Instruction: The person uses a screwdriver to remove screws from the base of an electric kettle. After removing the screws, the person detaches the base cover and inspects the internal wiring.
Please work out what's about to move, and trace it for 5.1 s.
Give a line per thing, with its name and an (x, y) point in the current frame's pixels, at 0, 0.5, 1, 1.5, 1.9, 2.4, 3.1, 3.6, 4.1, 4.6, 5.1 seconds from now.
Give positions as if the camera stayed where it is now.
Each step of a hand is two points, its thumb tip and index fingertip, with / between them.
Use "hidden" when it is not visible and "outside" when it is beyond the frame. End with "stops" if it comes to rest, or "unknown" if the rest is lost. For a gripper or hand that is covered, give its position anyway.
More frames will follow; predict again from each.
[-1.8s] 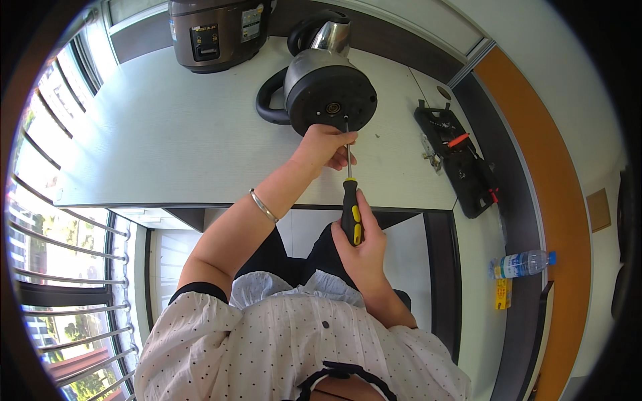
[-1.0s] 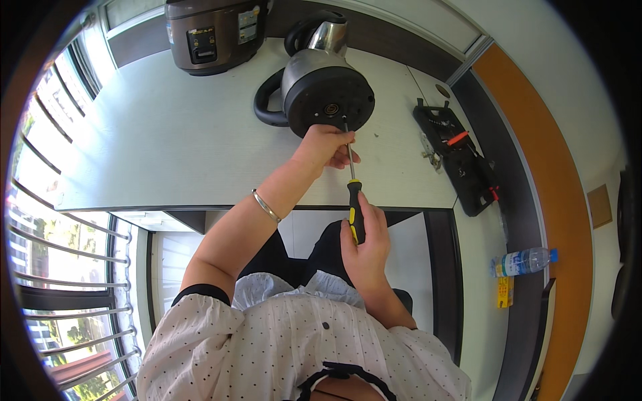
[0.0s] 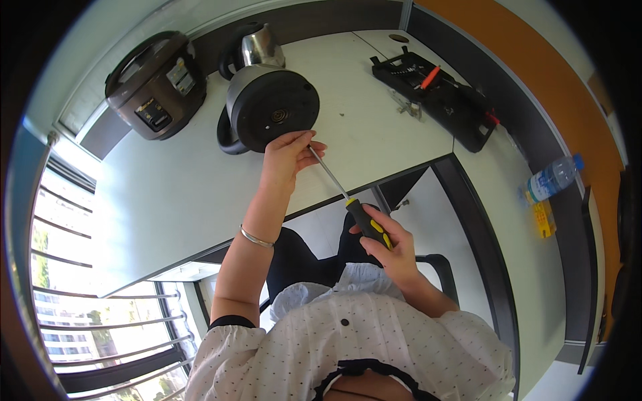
black and yellow screwdriver: (354, 207) (373, 209) (375, 200) (386, 173) (387, 172) (391, 167) (398, 167) (399, 170) (358, 188) (320, 187) (320, 186)
small metal screw: (326, 112) (349, 111) (372, 111) (372, 111) (372, 111) (372, 111) (372, 111) (372, 111) hidden hidden hidden
left hand: (307, 131)/(314, 133) (337, 146)/(335, 139) (321, 143)/(322, 131) (348, 159)/(350, 141) (349, 134)/(347, 116) (339, 120)/(336, 116) (352, 123)/(347, 111) (351, 145)/(347, 134) (308, 154)/(310, 154) (286, 139)/(300, 143) (290, 137)/(303, 142)
right hand: (363, 243)/(363, 206) (377, 241)/(380, 208) (376, 230)/(380, 200) (388, 200)/(392, 172) (393, 194)/(391, 171) (395, 191)/(395, 167) (400, 188)/(401, 168) (403, 192)/(403, 172) (366, 219)/(367, 187) (330, 219)/(330, 188) (331, 218)/(330, 187)

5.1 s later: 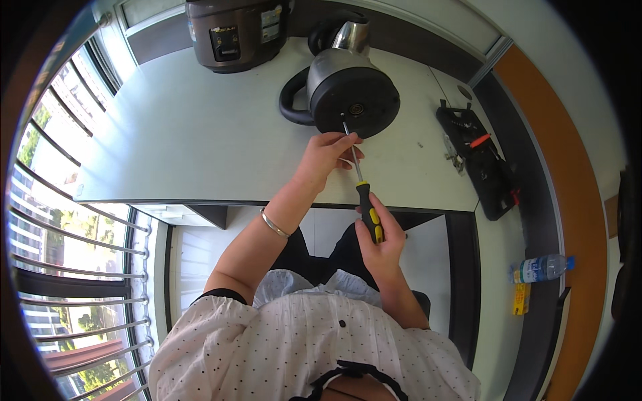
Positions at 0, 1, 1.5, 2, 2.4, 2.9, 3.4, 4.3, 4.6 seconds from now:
left hand: (354, 133)/(360, 143) (353, 131)/(360, 142) (352, 128)/(359, 140) (354, 126)/(357, 139) (351, 124)/(357, 137) (327, 120)/(312, 106) (323, 120)/(305, 97) (353, 130)/(352, 145) (349, 130)/(351, 145)
right hand: (359, 222)/(371, 195) (358, 222)/(372, 194) (363, 225)/(368, 188) (358, 223)/(380, 187) (360, 222)/(383, 195) (361, 219)/(375, 199) (366, 223)/(361, 206) (365, 222)/(380, 192) (353, 221)/(386, 189)

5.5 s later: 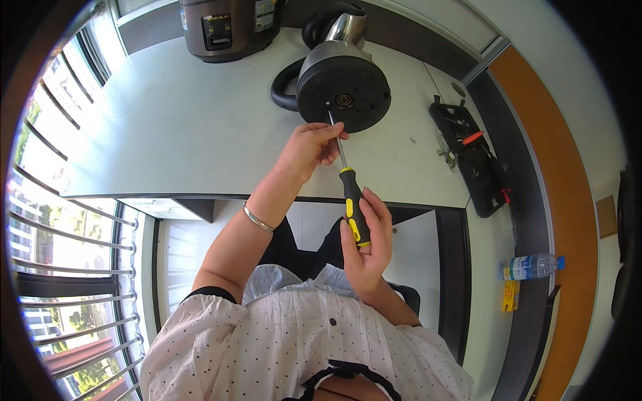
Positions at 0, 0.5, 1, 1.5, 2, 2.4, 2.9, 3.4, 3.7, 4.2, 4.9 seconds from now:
black and yellow screwdriver: (348, 177) (347, 177) (345, 176) (344, 178) (346, 174) (349, 173) (368, 180) (366, 191) (361, 186) (360, 184) (352, 186)
left hand: (339, 122)/(343, 138) (339, 122)/(343, 139) (338, 121)/(342, 138) (337, 120)/(342, 137) (325, 112)/(313, 116) (313, 105)/(287, 73) (319, 116)/(292, 78) (311, 120)/(289, 79) stops
right hand: (345, 225)/(359, 201) (342, 227)/(356, 203) (341, 226)/(355, 202) (350, 216)/(386, 183) (339, 216)/(360, 195) (340, 212)/(361, 200) (356, 214)/(379, 193) (359, 233)/(372, 221) (354, 229)/(366, 216) (352, 228)/(365, 215) (344, 230)/(356, 216)

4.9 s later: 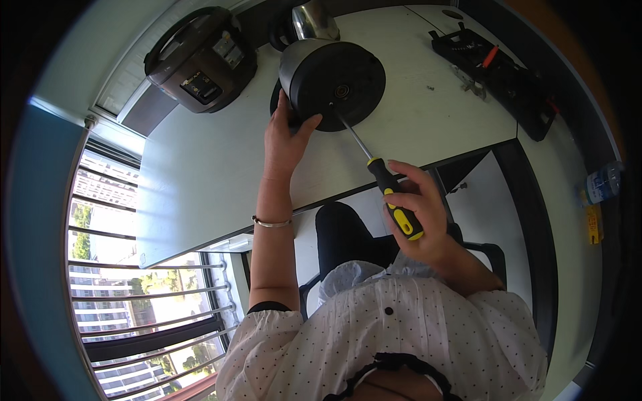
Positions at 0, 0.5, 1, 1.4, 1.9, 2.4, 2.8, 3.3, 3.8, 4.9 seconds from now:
black and yellow screwdriver: (376, 166) (377, 167) (386, 162) (387, 164) (393, 161) (391, 167) (397, 162) (389, 168) stops
right hand: (388, 212)/(389, 196) (384, 227)/(382, 198) (406, 205)/(403, 169) (400, 205)/(410, 170) (409, 191)/(415, 166) (400, 195)/(405, 175) (411, 193)/(416, 163) (405, 201)/(394, 183) (412, 180)/(391, 178) (395, 191)/(388, 175)

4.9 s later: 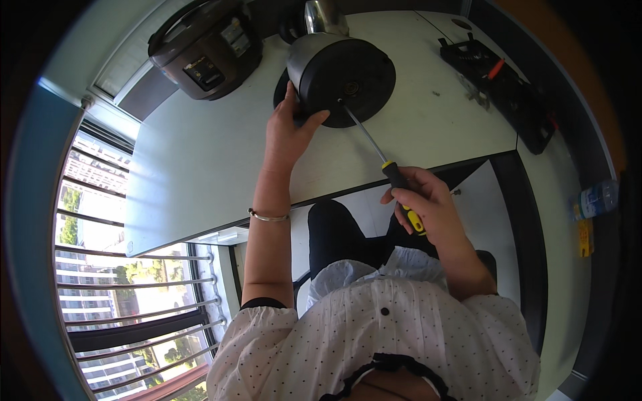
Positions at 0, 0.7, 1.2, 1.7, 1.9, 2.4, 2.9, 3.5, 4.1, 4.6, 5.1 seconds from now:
left hand: (327, 115)/(291, 86) (329, 120)/(314, 116) (360, 112)/(365, 126) (358, 110)/(364, 125) (358, 109)/(364, 123) (357, 109)/(362, 123) (354, 106)/(364, 121) (353, 107)/(364, 118) stops
right hand: (396, 191)/(389, 175) (390, 195)/(399, 167) (394, 194)/(403, 165) (396, 197)/(403, 166) (396, 196)/(404, 165) (395, 195)/(403, 165) (399, 202)/(406, 169) (404, 203)/(413, 169) (404, 208)/(406, 172) (402, 213)/(416, 173) (396, 213)/(401, 184)

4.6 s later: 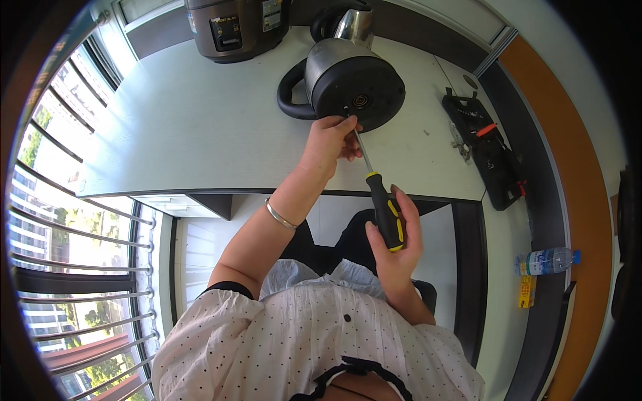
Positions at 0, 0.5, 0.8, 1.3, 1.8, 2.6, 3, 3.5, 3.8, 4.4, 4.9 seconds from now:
right hand: (370, 227)/(395, 194) (365, 225)/(378, 199) (363, 226)/(388, 197) (367, 222)/(381, 199) (367, 223)/(381, 203) (368, 220)/(378, 198) (367, 223)/(376, 204) (367, 222)/(376, 203) (366, 222)/(375, 202) (366, 223)/(375, 203) (368, 223)/(384, 199)

